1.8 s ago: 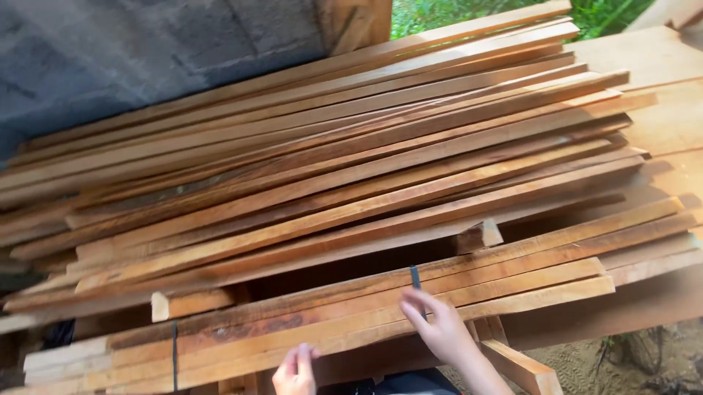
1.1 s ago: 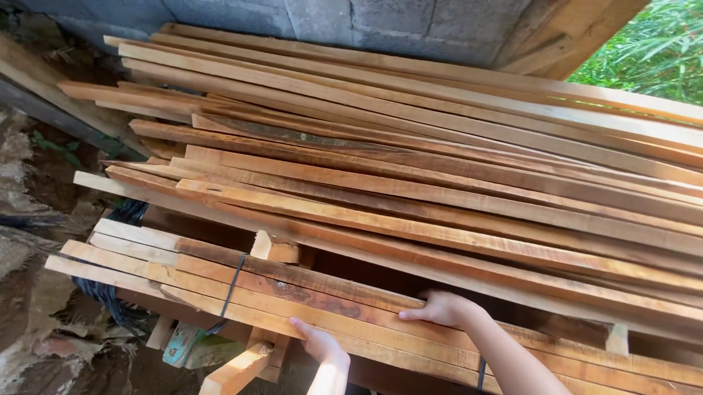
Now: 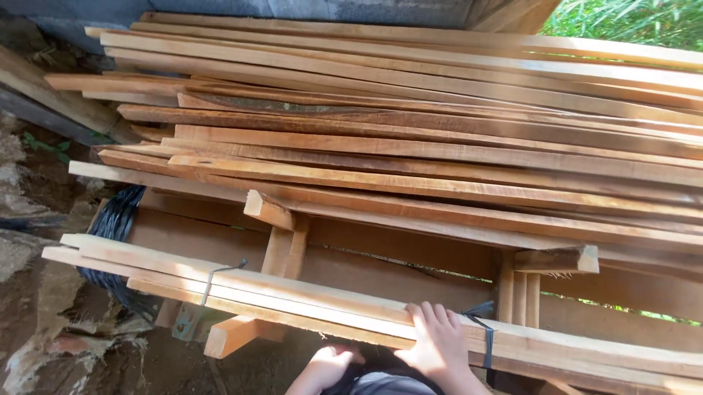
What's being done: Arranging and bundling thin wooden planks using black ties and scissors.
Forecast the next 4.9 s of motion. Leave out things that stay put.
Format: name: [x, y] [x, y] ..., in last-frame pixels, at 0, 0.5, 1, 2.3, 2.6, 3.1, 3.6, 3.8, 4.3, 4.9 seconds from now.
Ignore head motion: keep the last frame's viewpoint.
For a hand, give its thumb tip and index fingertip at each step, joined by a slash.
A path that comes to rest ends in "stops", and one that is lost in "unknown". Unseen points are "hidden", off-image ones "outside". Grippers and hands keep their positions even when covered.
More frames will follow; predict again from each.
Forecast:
bundle of wooden planks with black ties: [362, 318] [387, 315] [450, 340] [456, 336] [418, 345] [375, 333] [369, 330] [356, 331] [344, 322] [370, 321]
left hand: [350, 354]/[361, 362] [496, 305]/[488, 299] [572, 354]/[533, 342] [555, 341]/[528, 337] [454, 358]/[454, 326] [382, 351]/[395, 315] [383, 353]/[377, 330] [301, 340]/[311, 350] [304, 308]/[315, 311] [305, 303]/[321, 313]
right hand: [396, 348]/[410, 305] [471, 363]/[469, 359] [548, 368]/[507, 352] [533, 373]/[507, 375] [490, 345]/[491, 335] [395, 305]/[404, 315] [388, 303]/[398, 309] [347, 301]/[358, 310] [316, 291]/[328, 300] [382, 293]/[401, 310]

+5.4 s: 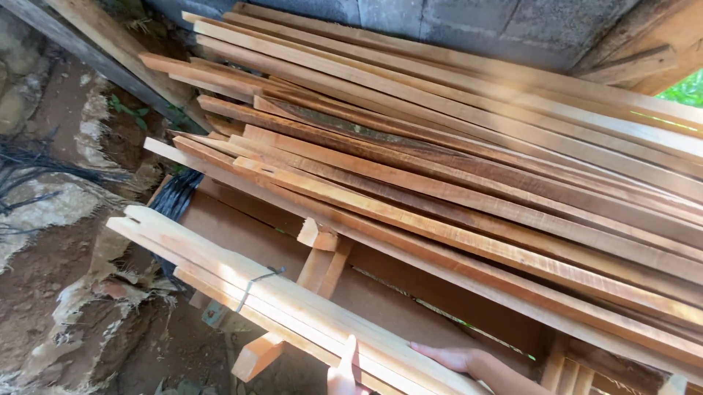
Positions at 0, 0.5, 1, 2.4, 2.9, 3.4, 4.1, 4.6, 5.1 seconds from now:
bundle of wooden planks with black ties: [406, 368] [398, 361] [390, 354] [406, 359] [423, 374] [427, 369] [432, 373] [422, 359] [407, 366]
left hand: [349, 342]/[355, 344] [337, 354]/[353, 352] [329, 340]/[343, 338] [442, 394]/outside outside/[492, 374] outside/[521, 379] outside/[522, 386] outside/[490, 352] outside/[480, 357]
right hand: [415, 344]/[417, 359] [419, 337]/[455, 358] [418, 340]/[455, 343] outside outside outside outside [524, 354]/[544, 391] [507, 360]/[530, 392]

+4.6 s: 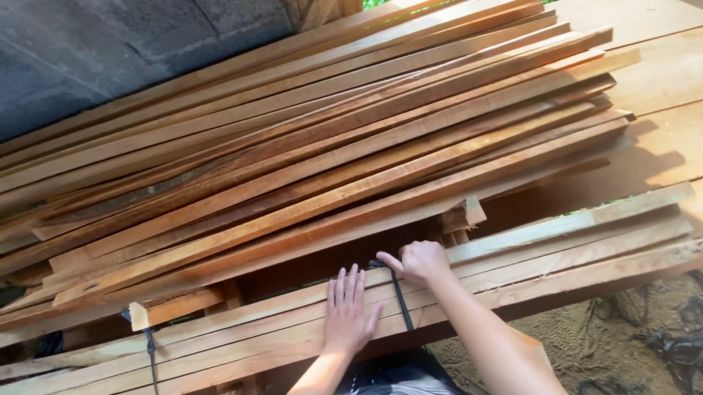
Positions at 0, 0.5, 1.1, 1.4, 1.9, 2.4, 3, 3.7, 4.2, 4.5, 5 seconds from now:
bundle of wooden planks with black ties: [313, 321] [304, 336] [303, 334] [304, 332] [302, 332] [297, 333] [297, 331] [291, 334] [287, 358] [328, 363] [510, 343]
left hand: [382, 307]/[360, 273] [378, 316]/[356, 283] [379, 315]/[357, 283] [378, 315]/[357, 283] [391, 343]/[371, 285] [328, 364]/[334, 372] [225, 377]/[247, 362] [212, 394]/[234, 381] outside outside outside/[395, 366]
right hand: [380, 256]/[414, 267] [371, 269]/[408, 276] [389, 269]/[429, 273] [390, 270]/[419, 262] [386, 261]/[422, 270] [343, 295]/[363, 266] [347, 311]/[364, 282] [353, 311]/[363, 278] [361, 322]/[369, 264] [423, 310]/[435, 266] [623, 316]/[621, 283]

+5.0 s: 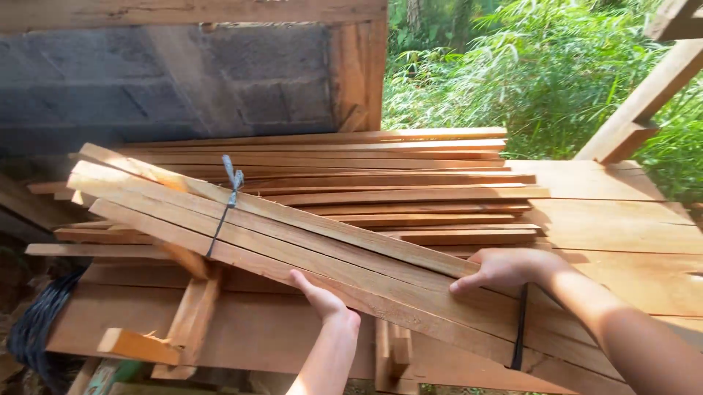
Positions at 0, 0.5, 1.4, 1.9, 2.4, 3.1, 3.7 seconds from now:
bundle of wooden planks with black ties: [379, 278] [534, 286] [638, 292] [617, 273] [604, 277] [604, 276] [601, 246]
left hand: [287, 263]/[307, 275] [467, 255]/[462, 255] [627, 223]/[603, 243] [608, 218]/[582, 228] [590, 232]/[574, 239] [603, 270]/[603, 281] [595, 241]/[587, 254]
right hand: [456, 288]/[474, 285] [627, 327]/[625, 324] [683, 351]/[679, 374] [637, 326]/[647, 357] [622, 328]/[636, 350] [640, 322]/[640, 342] [633, 284]/[636, 300]

